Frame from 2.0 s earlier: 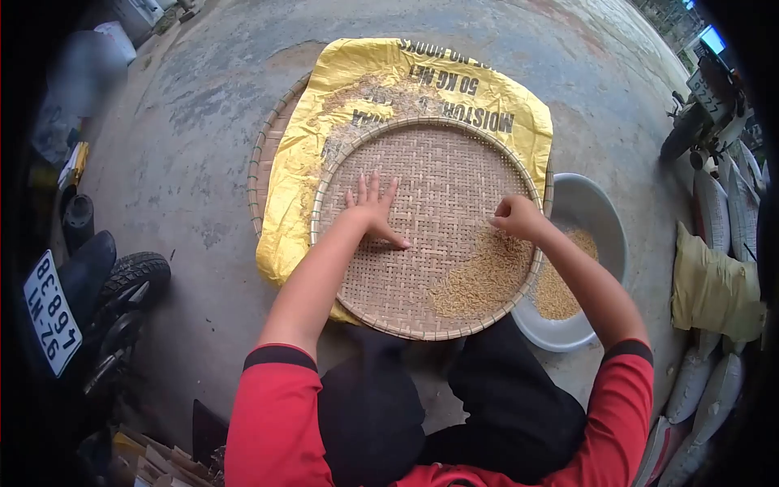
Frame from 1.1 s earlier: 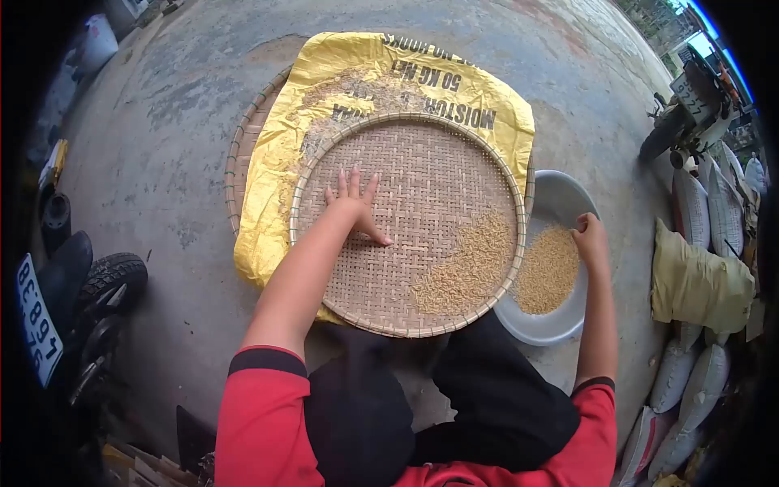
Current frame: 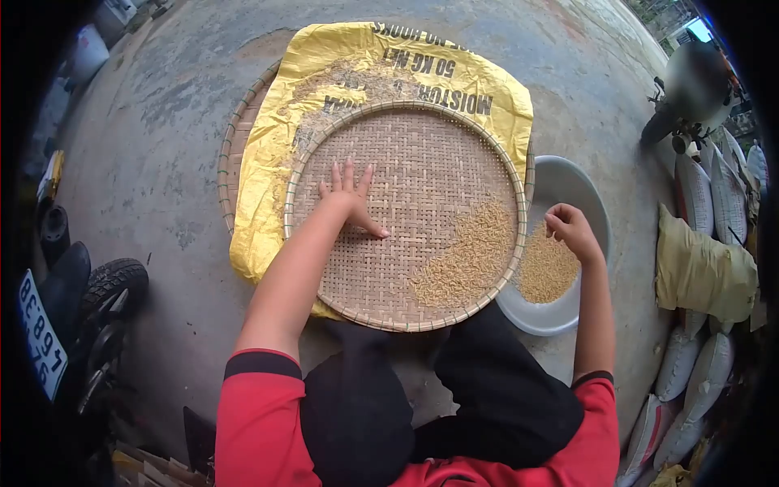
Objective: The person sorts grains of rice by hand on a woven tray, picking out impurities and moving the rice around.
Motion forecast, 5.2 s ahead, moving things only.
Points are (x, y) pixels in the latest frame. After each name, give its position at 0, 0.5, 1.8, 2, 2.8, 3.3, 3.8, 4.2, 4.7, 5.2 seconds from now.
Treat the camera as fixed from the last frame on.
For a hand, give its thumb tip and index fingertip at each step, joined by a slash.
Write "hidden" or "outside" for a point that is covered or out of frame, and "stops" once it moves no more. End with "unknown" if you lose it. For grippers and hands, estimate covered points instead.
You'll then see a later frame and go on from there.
pinch of rice grains: (548, 233) (501, 207) (491, 204) (479, 207) (501, 205) (521, 208) (473, 207) (501, 201) (551, 220) (484, 206)
right hand: (546, 217)/(547, 221) (508, 206)/(512, 195) (501, 209)/(499, 200) (485, 211)/(484, 202) (507, 206)/(508, 203) (524, 215)/(527, 208) (474, 208)/(481, 202) (506, 205)/(512, 203) (549, 225)/(551, 213) (488, 206)/(496, 193)

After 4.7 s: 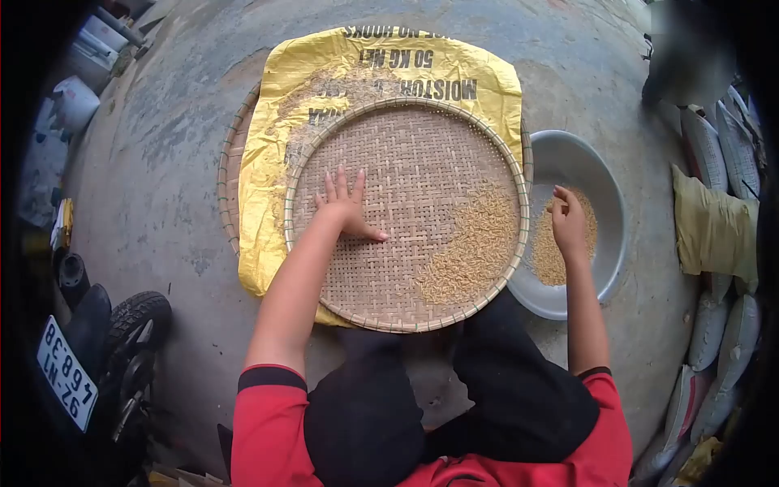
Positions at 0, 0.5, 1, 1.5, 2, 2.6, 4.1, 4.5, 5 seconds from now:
pinch of rice grains: (555, 198) (482, 194) (488, 187) (564, 214) (495, 187) (506, 183) (508, 201) (550, 226) (509, 199)
right hand: (553, 204)/(554, 191) (485, 193)/(492, 178) (492, 187)/(493, 182) (563, 212)/(567, 208) (501, 188)/(505, 177) (508, 187)/(515, 185) (511, 202)/(516, 196) (556, 221)/(564, 220) (517, 201)/(518, 189)

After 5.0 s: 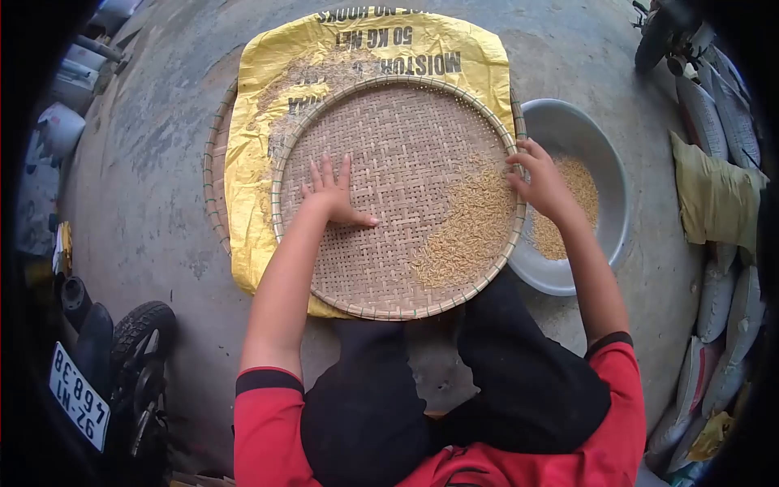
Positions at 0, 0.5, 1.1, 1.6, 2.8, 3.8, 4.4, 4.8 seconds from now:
pinch of rice grains: (503, 173) (503, 172) (497, 167) (493, 163) (485, 159) (488, 151) (474, 156) (516, 151)
right hand: (511, 174)/(511, 162) (507, 173)/(509, 167) (535, 172)/(540, 158) (500, 168)/(499, 158) (485, 161)/(492, 154) (492, 154)/(497, 140) (477, 157)/(482, 154) (517, 158)/(521, 156)

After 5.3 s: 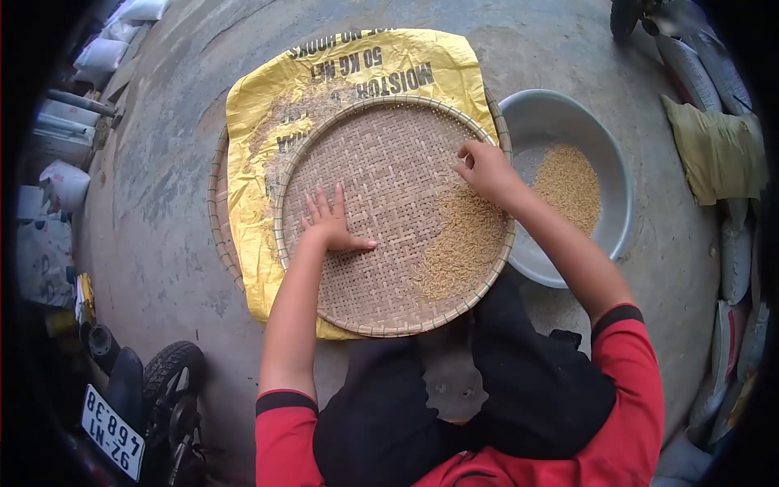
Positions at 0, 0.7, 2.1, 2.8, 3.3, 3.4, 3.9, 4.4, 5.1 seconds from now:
pinch of rice grains: (456, 166) (505, 161) (444, 179) (534, 172) (458, 188) (457, 192) (506, 169) (466, 174) (457, 181)
right hand: (460, 167)/(466, 154) (506, 165)/(514, 164) (446, 182)/(454, 176) (530, 170)/(539, 157) (464, 188)/(464, 180) (462, 192)/(464, 185) (507, 177)/(510, 171) (471, 176)/(478, 169) (459, 182)/(466, 177)

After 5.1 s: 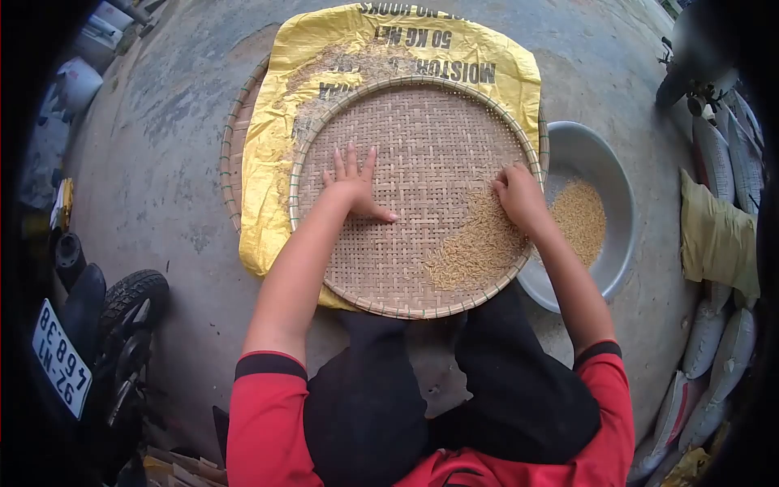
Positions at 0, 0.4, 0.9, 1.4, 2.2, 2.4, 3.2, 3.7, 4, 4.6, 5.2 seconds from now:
pinch of rice grains: (494, 183) (584, 194) (510, 176) (491, 184) (572, 178) (513, 181) (507, 185) (581, 205) (515, 192) (518, 190) (540, 199)
right hand: (496, 184)/(503, 182) (580, 193)/(586, 194) (515, 182)/(521, 176) (491, 184)/(496, 181) (576, 185)/(576, 180) (526, 181)/(523, 174) (511, 187)/(513, 186) (579, 204)/(588, 206) (519, 198)/(518, 189) (525, 192)/(527, 190) (535, 194)/(537, 182)

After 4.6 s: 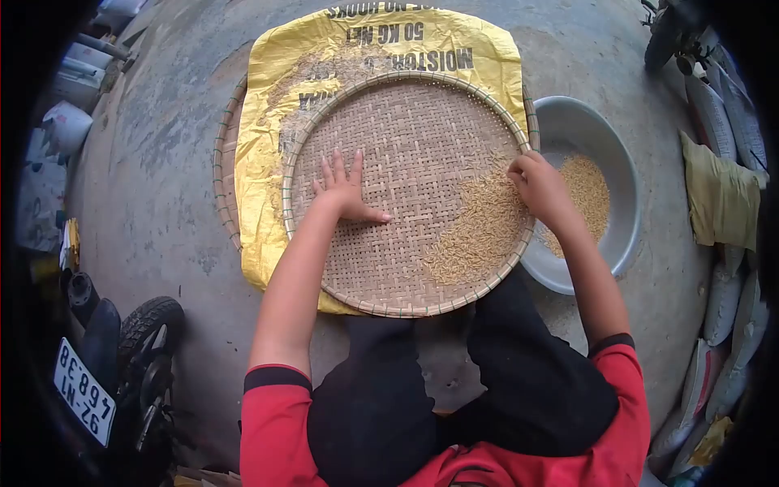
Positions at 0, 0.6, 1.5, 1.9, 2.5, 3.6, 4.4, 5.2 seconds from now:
pinch of rice grains: (509, 174) (534, 180) (566, 189) (510, 175) (531, 169) (498, 175) (565, 170) (490, 177)
right hand: (516, 175)/(518, 172) (528, 176)/(528, 163) (565, 187)/(570, 184) (514, 179)/(519, 170) (533, 173)/(538, 170) (507, 173)/(509, 172) (566, 174)/(566, 171) (499, 177)/(498, 172)

